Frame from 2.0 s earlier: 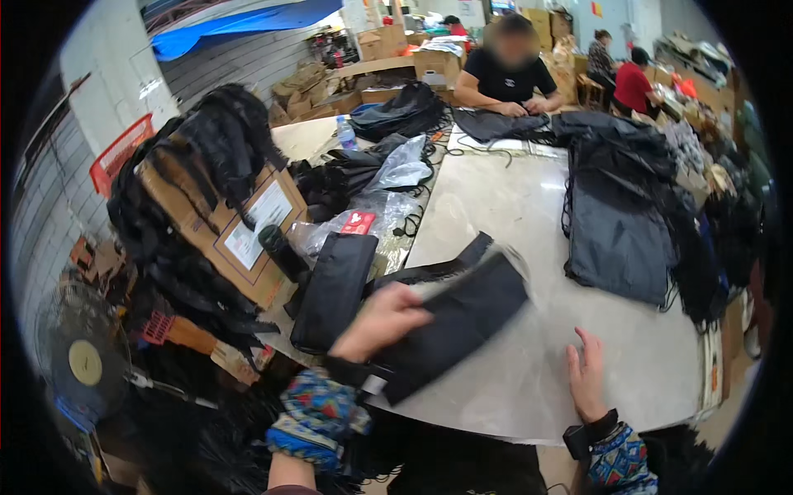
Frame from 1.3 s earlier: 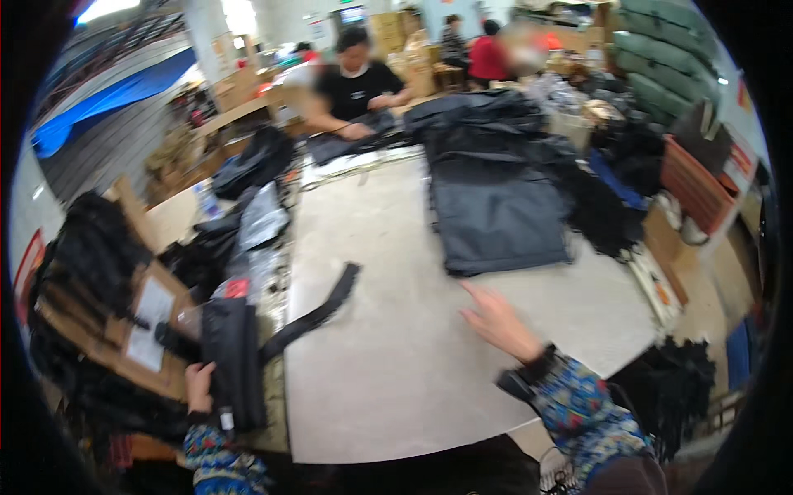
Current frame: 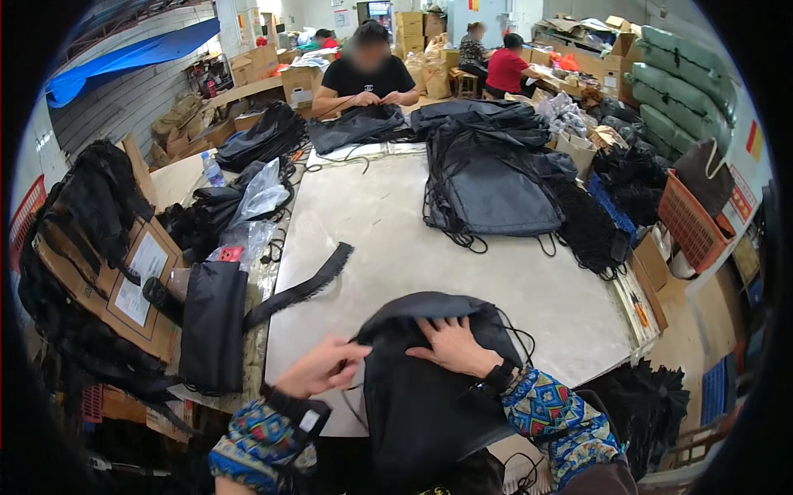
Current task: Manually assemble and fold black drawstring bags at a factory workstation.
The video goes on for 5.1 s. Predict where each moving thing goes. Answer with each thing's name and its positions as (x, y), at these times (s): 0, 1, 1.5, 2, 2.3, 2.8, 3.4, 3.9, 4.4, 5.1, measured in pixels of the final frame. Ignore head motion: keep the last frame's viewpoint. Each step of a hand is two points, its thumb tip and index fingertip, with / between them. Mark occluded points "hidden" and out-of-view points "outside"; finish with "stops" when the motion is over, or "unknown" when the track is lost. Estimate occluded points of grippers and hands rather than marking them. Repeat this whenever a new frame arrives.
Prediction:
black drawstring bag: (431, 386) (398, 373) (391, 357) (398, 346) (395, 352) (402, 353) (407, 373) (397, 374) (407, 376) (394, 364)
left hand: (366, 349)/(365, 360) (399, 349)/(382, 314) (390, 330)/(372, 293) (353, 393)/(340, 382) (395, 363)/(386, 359) (316, 330)/(314, 321) (372, 335)/(372, 318) (364, 358)/(395, 337) (384, 383)/(410, 361) (378, 386)/(405, 364)
right hand: (410, 351)/(419, 312) (442, 315)/(445, 298) (600, 294)/(583, 295) (444, 375)/(458, 354) (416, 373)/(428, 361) (447, 287)/(448, 280) (470, 289)/(466, 284) (434, 369)/(417, 360) (514, 410)/(477, 377) (464, 375)/(441, 359)

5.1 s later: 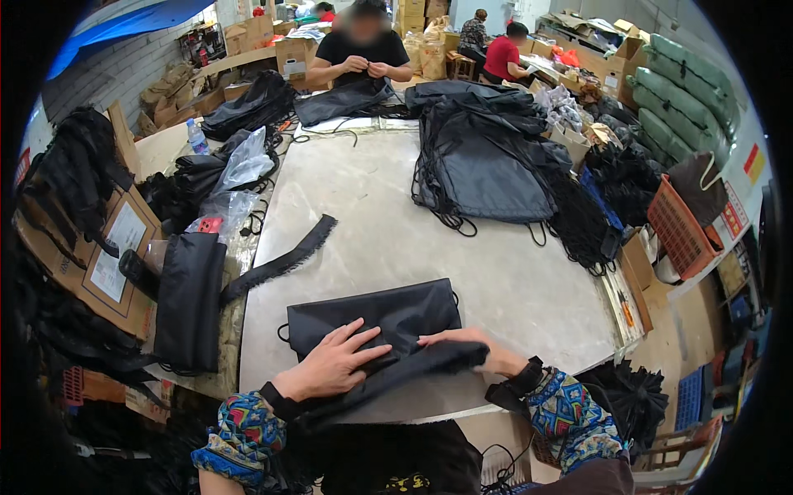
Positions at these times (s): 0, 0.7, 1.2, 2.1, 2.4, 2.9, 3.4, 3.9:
black drawstring bag: (378, 346) (373, 327) (369, 326) (361, 329) (193, 271) (193, 301) (184, 294) (182, 300)
black drawstring bag: (489, 173) (489, 173) (489, 173) (489, 173) (489, 173) (489, 173) (487, 192) (442, 293)
left hand: (360, 368)/(389, 347) (307, 335)/(301, 350) (400, 341)/(389, 305) (342, 316)/(333, 305) (168, 283)/(164, 278) (167, 311)/(161, 308) (163, 274)/(152, 252) (404, 365)/(411, 341)
right hand: (450, 362)/(427, 344) (437, 304)/(430, 306) (434, 294)/(440, 295) (427, 312)/(424, 292) (428, 313)/(422, 294) (430, 259)/(433, 238) (460, 237)/(466, 237) (421, 363)/(415, 346)

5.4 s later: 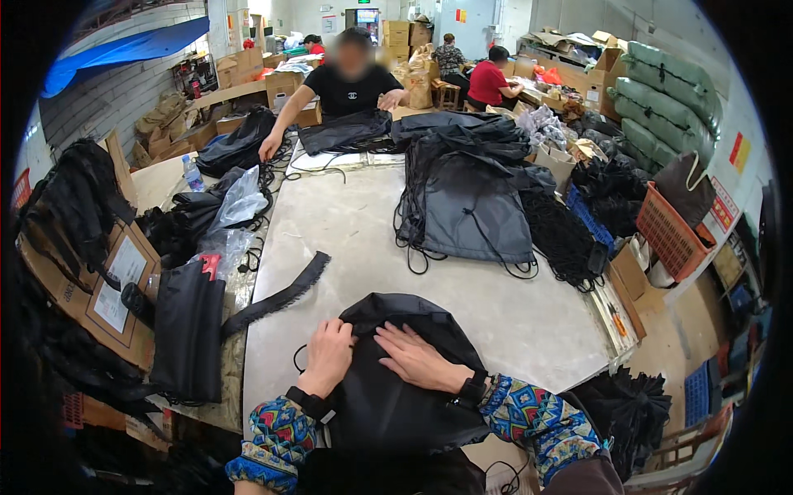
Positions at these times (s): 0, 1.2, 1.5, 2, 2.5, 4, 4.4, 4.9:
black drawstring bag: (406, 375) (392, 372) (387, 377) (375, 387) (373, 376) (368, 360) (377, 374) (369, 373)
left hand: (355, 332)/(352, 327) (295, 351)/(299, 360) (186, 445)/(206, 447) (366, 346)/(359, 335) (371, 349)/(362, 317) (303, 335)/(306, 331) (349, 335)/(347, 300) (349, 313)/(354, 293)
right hand: (383, 364)/(380, 335) (365, 347)/(377, 309) (362, 328)/(373, 294) (379, 310)/(378, 286) (509, 304)/(503, 316) (432, 305)/(431, 297) (443, 302)/(434, 300) (387, 371)/(369, 360)

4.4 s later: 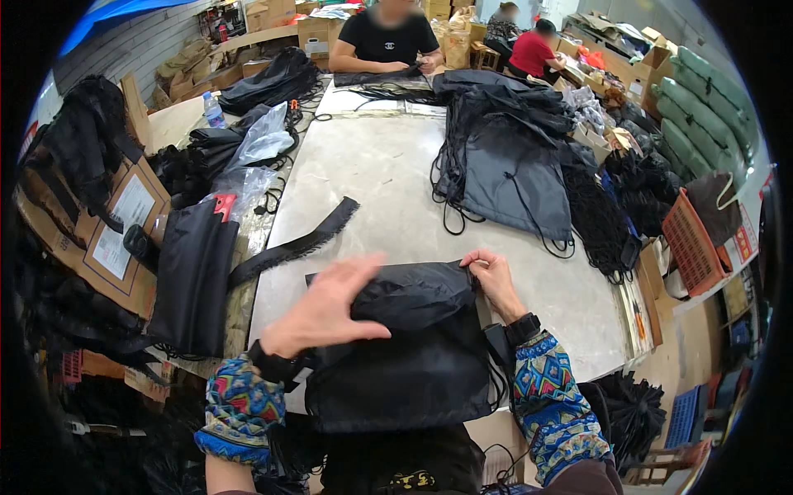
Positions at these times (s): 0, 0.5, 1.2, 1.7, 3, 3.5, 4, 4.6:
black drawstring bag: (399, 344) (393, 340) (391, 355) (396, 353) (391, 330) (391, 336) (378, 358) (372, 354)
left hand: (371, 296)/(373, 256) (374, 271)/(381, 249) (371, 352)/(410, 336) (365, 343)/(382, 330) (407, 331)/(401, 296) (394, 319)/(393, 290) (395, 440)/(395, 425) (282, 340)/(278, 341)
right hand: (470, 269)/(462, 266) (406, 338)/(387, 325) (490, 410)/(459, 377) unknown

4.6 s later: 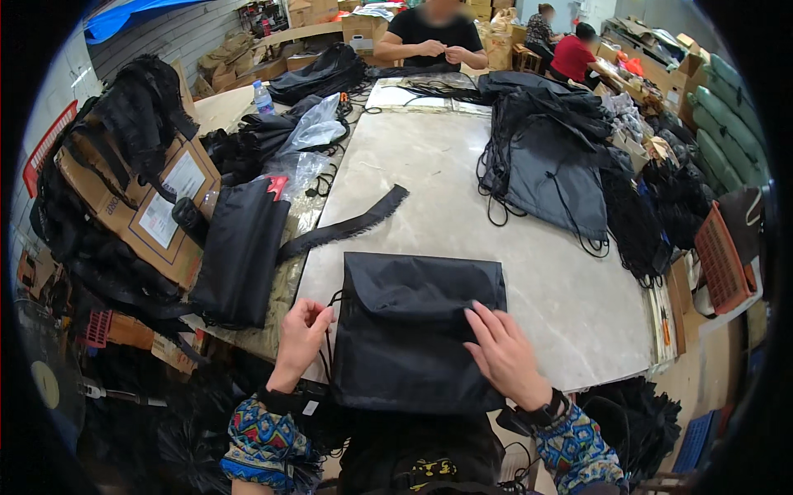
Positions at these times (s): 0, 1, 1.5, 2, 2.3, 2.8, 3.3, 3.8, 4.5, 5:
black drawstring bag: (419, 332) (413, 313) (413, 324) (419, 355) (417, 354) (417, 349) (416, 348) (416, 345) (408, 348) (409, 352)
left hand: (332, 312)/(328, 313) (404, 351)/(420, 333) (366, 338)/(389, 318) (375, 373)/(397, 355) (388, 368)/(402, 347) (386, 313)/(390, 315) (386, 303)/(395, 304) (397, 345)/(411, 320) (377, 358)/(397, 340) (348, 385)/(363, 357)
right hand: (471, 343)/(472, 317) (443, 302)/(434, 289) (514, 371)/(488, 349) (495, 395)/(464, 380) (514, 401)/(495, 371) (486, 358)/(492, 346) (404, 342)/(399, 319) (442, 359)/(440, 346) (479, 384)/(452, 351) (481, 375)/(463, 333)

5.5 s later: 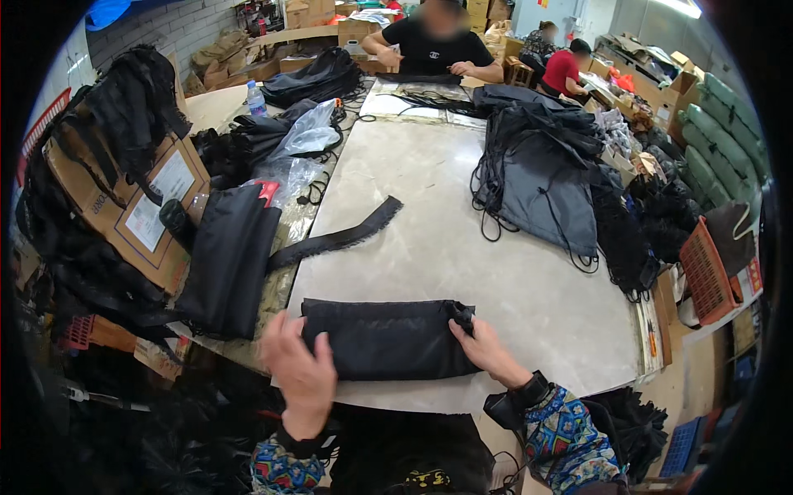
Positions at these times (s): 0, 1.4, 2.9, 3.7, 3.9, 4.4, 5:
black drawstring bag: (387, 339) (223, 228) (234, 251) stops
black drawstring bag: (546, 200) (546, 200) (459, 359) (442, 370) (446, 358) (423, 359) (413, 332)
left hand: (333, 342)/(315, 324) (196, 238)/(188, 238) (436, 392)/(446, 363) (363, 298)/(358, 292) (291, 316)/(298, 315) (346, 368)/(366, 350) (397, 326)/(391, 289)
right hand: (449, 323)/(454, 322) (466, 317)/(467, 301) (475, 323)/(478, 297) (447, 319)/(458, 280) (445, 318)/(453, 279) (417, 301)/(420, 268) (572, 293)/(573, 292)

